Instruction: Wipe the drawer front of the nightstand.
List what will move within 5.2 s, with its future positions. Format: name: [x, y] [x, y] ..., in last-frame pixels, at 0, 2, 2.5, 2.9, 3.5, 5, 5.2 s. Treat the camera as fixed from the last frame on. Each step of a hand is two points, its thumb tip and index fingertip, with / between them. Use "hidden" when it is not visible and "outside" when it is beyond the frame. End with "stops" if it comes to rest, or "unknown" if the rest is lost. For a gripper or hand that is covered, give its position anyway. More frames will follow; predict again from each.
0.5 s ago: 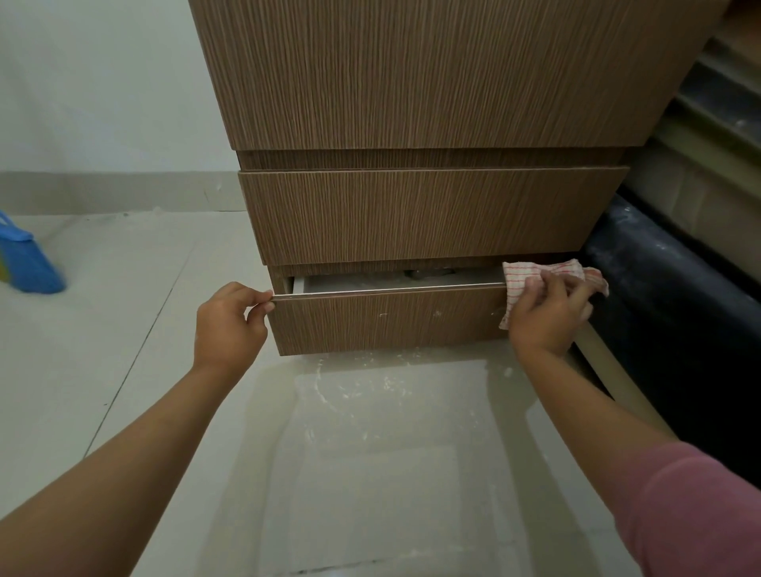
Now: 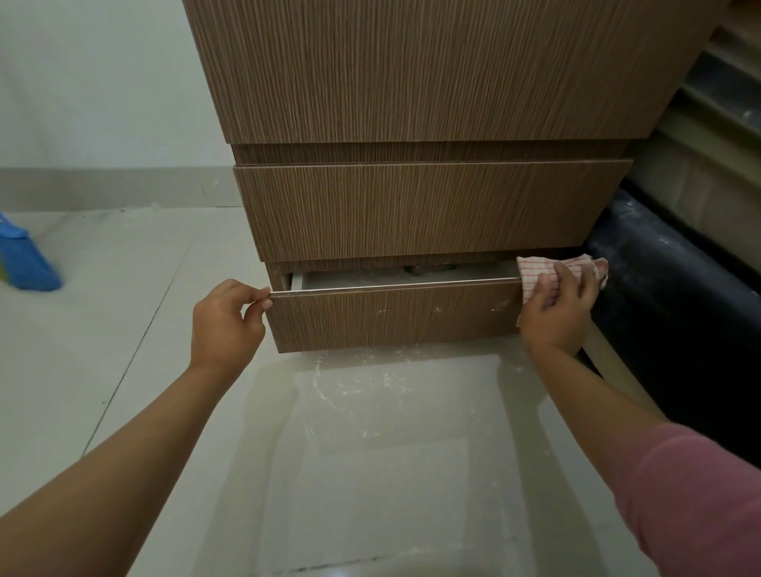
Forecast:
red and white checked cloth: [559, 276] [542, 305] [571, 276] [546, 310] [505, 319] [431, 319] [409, 306]
right hand: [545, 277]/[556, 265] [529, 308]/[563, 298] [571, 277]/[600, 263] [534, 312]/[560, 302] [492, 322]/[528, 312] [411, 321]/[452, 313] [385, 309]/[428, 293]

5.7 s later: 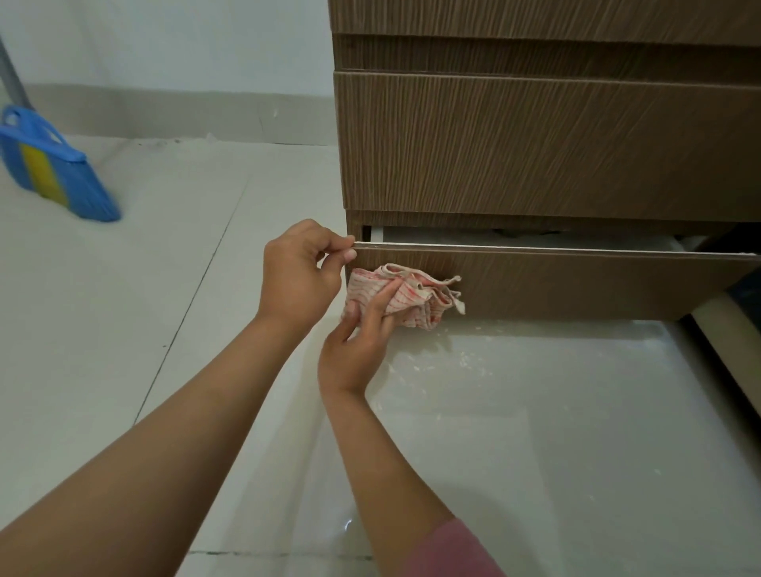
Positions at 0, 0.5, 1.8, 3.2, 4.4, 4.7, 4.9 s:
red and white checked cloth: [402, 295] [504, 296] [455, 270] [417, 317] hidden hidden hidden
brown wood-grain drawer: [535, 283] [537, 277] [512, 256] stops
left hand: [348, 247]/[349, 242] [349, 243]/[351, 240] [411, 269]/[400, 241] [376, 335]/[417, 276] unknown
right hand: [359, 299]/[398, 271] [469, 296]/[529, 285] [450, 294]/[452, 266] [410, 346]/[436, 290] unknown

